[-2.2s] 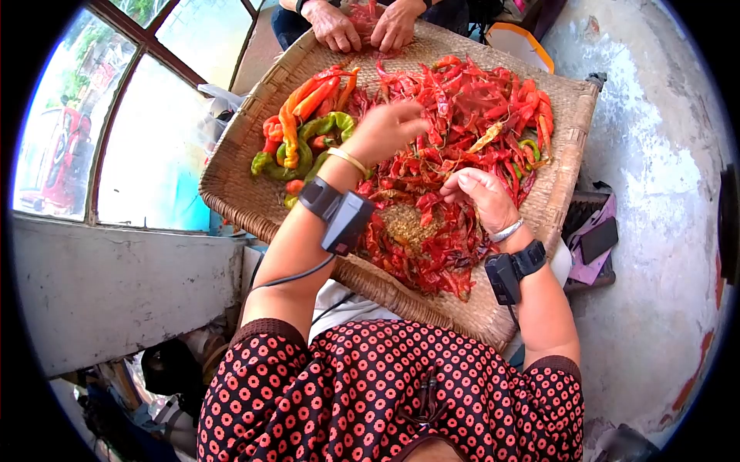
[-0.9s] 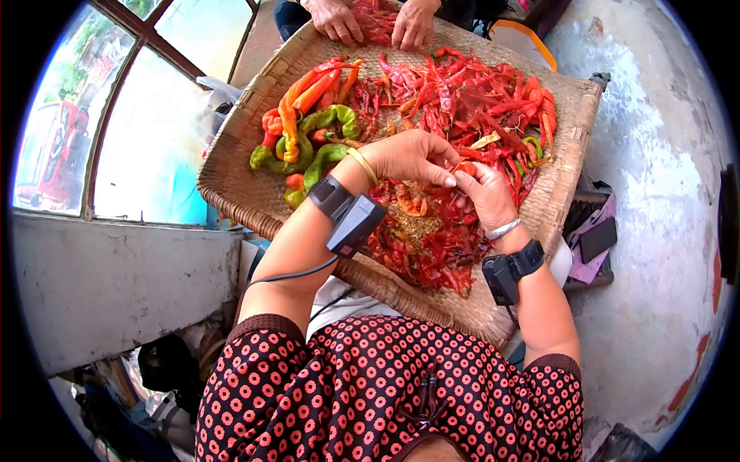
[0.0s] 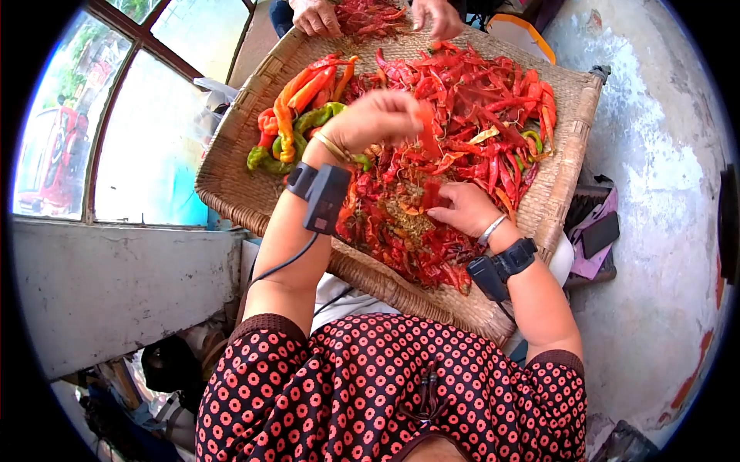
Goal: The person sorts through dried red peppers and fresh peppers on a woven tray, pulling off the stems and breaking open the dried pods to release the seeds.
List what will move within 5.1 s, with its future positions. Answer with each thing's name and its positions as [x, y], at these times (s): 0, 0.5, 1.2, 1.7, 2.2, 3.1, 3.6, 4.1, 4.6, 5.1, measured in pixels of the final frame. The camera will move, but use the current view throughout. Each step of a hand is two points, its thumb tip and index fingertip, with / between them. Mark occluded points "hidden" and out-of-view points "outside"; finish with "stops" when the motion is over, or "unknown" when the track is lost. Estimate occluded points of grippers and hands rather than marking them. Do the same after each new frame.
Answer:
long orange-red pepper: hidden [406, 124] [410, 115] [441, 73] stops
flat dark red dried pepper: [432, 194] [418, 195] [429, 187] [429, 184] [434, 158] hidden hidden hidden hidden hidden
long dark red dried pepper: hidden hidden hidden hidden hidden hidden hidden [434, 184] [429, 185] [458, 158]
left hand: [419, 122]/[419, 121] [398, 155]/[395, 149] [377, 113]/[370, 114] [366, 64]/[370, 65] [428, 134]/[423, 140] [411, 177]/[429, 156] [420, 167]/[424, 157] [415, 163]/[420, 157] [420, 109]/[425, 110] [457, 161]/[458, 143]
right hand: [430, 209]/[433, 195] [423, 210]/[426, 202] [436, 202]/[443, 197] [435, 200]/[442, 195] [447, 176]/[448, 177] [451, 193]/[454, 182] [442, 219]/[444, 212] [451, 185]/[451, 171] [451, 187]/[452, 181] [450, 166]/[449, 176]

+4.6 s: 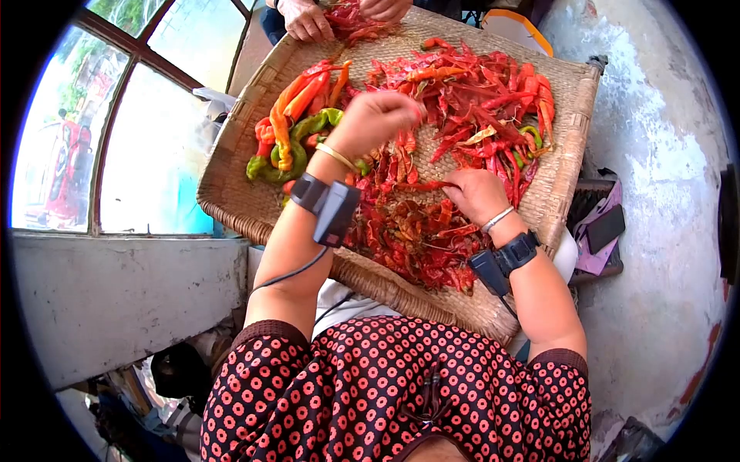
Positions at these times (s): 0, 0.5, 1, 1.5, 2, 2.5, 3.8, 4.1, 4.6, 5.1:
long dark red dried pepper: [428, 186] [455, 158] [365, 65] hidden hidden hidden hidden hidden hidden hidden
left hand: [413, 111]/[419, 112] [454, 161]/[455, 143] [365, 83]/[352, 72] [390, 106]/[387, 104] [452, 154]/[450, 156] [414, 106]/[392, 68] [409, 146]/[401, 139] [405, 148]/[401, 138] [430, 182]/[438, 170] [429, 187]/[427, 178]
right hand: [451, 188]/[451, 182] [447, 167]/[447, 176] [430, 197]/[426, 184] [429, 197]/[433, 194] [450, 166]/[442, 162] [449, 167]/[447, 165] [439, 199]/[435, 183] [421, 205]/[423, 201] [454, 178]/[451, 175] [465, 178]/[465, 175]

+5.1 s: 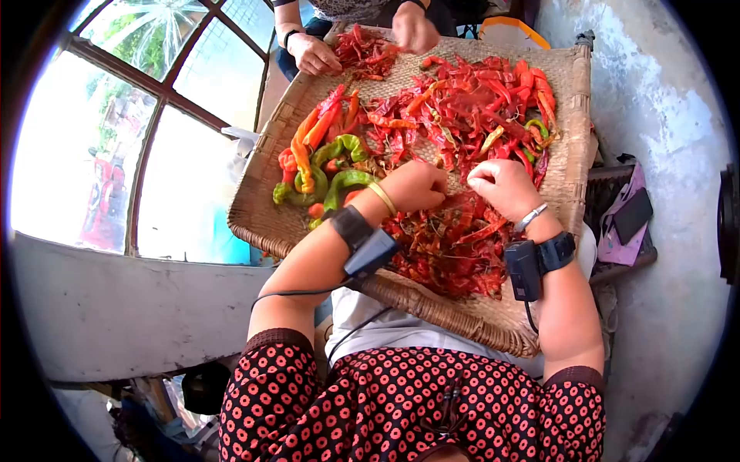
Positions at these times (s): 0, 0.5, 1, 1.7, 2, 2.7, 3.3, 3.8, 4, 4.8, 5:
small orange-brown dried pepper: hidden hidden hidden [438, 184] [454, 174] [459, 169] [364, 83] hidden hidden hidden hidden
slender orange-red dried pepper: hidden hidden hidden hidden hidden [421, 200] [421, 200] [412, 169] [407, 154] hidden hidden
left hand: [442, 194]/[440, 186] [373, 99]/[372, 94] [414, 192]/[401, 178] [421, 186]/[414, 174] [441, 191]/[431, 187] [436, 169]/[438, 165] [383, 108]/[391, 110] [423, 202]/[417, 189] [401, 159]/[399, 153] [421, 185]/[423, 179] [425, 183]/[427, 177]
right hand: [471, 178]/[473, 176] [473, 174]/[475, 174] [456, 211]/[459, 207] [445, 200]/[450, 190] [447, 181]/[451, 181] [455, 173]/[455, 178] [444, 185]/[447, 175] [451, 201]/[454, 190] [458, 189]/[462, 183] [442, 220]/[438, 202] [437, 218]/[435, 200]

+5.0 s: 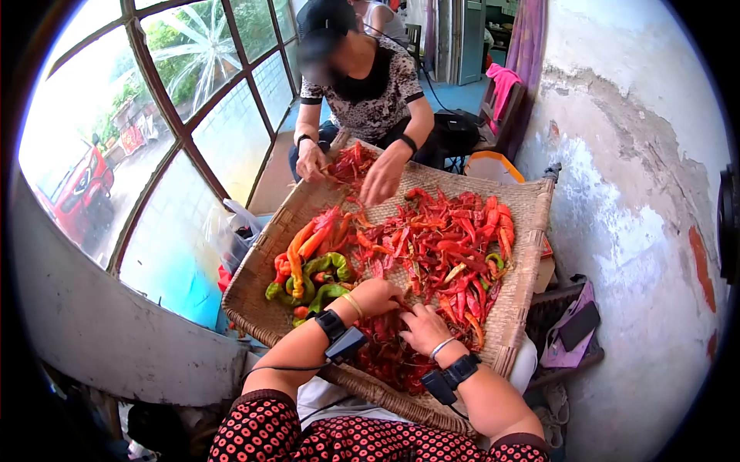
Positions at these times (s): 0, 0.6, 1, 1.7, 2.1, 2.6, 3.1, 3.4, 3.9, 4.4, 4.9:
thin dried red pepper: hidden hidden hidden [403, 281] [416, 296] [380, 248] hidden hidden hidden hidden hidden
left hand: [397, 302]/[399, 298] [396, 286]/[398, 284] [367, 257]/[366, 242] [403, 296]/[408, 287] [412, 303]/[421, 292] [369, 248]/[366, 237] [371, 262]/[376, 255] [365, 231]/[361, 231] [397, 266]/[396, 258] [395, 289]/[395, 280] [356, 252]/[354, 241]
right hand: [402, 330]/[403, 316] [408, 311]/[408, 300] [386, 353]/[374, 332] [410, 318]/[412, 318] [416, 308]/[416, 307] [449, 283]/[451, 276] [437, 298]/[442, 283] [438, 297]/[442, 285] unknown

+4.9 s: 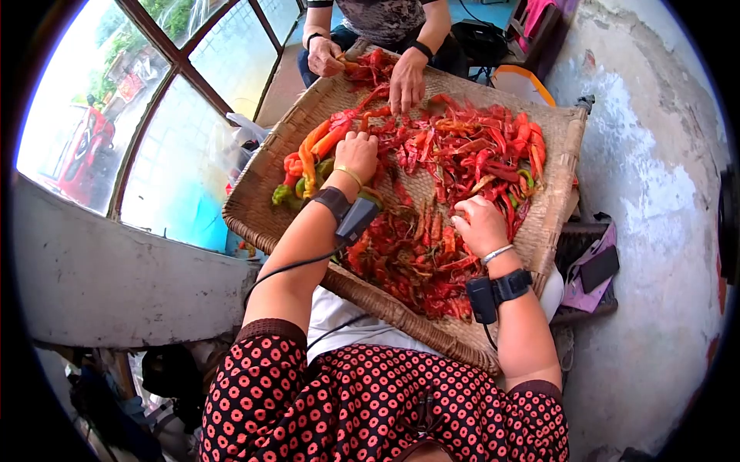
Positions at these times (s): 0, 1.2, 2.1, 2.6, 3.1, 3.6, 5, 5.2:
left hand: [374, 155]/[371, 142] [395, 148]/[388, 139] [405, 152]/[392, 152] [381, 103]/[377, 104] [458, 171]/[468, 136] [419, 179]/[444, 168] [382, 113]/[392, 124] [435, 171]/[434, 168]

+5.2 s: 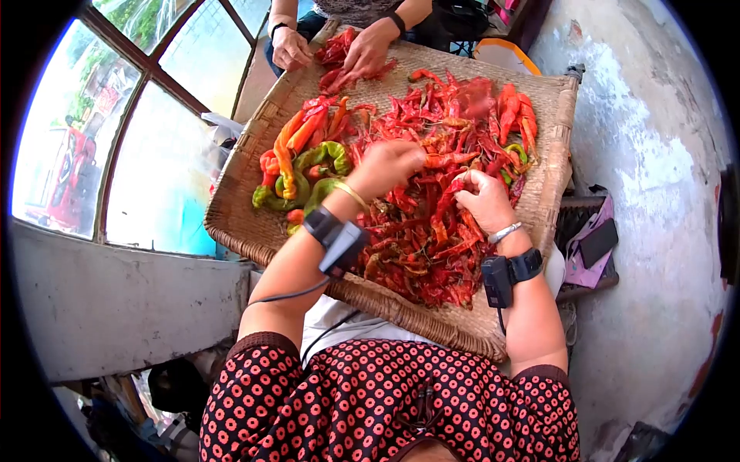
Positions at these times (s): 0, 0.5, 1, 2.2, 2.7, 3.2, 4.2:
tapered orange pepper: [449, 159] [449, 159] [449, 159] [431, 124] [465, 183] [365, 95] hidden
left hand: [422, 154]/[421, 150] [419, 176]/[411, 184] [432, 171]/[430, 143] [415, 138]/[424, 149] [448, 196]/[447, 190] [382, 122]/[376, 117] [387, 155]/[375, 151]
right hand: [455, 191]/[456, 182] [449, 193]/[448, 185] [454, 190]/[457, 177] [440, 197]/[438, 194] [445, 188]/[441, 191] [450, 181]/[445, 181] [444, 196]/[445, 189]

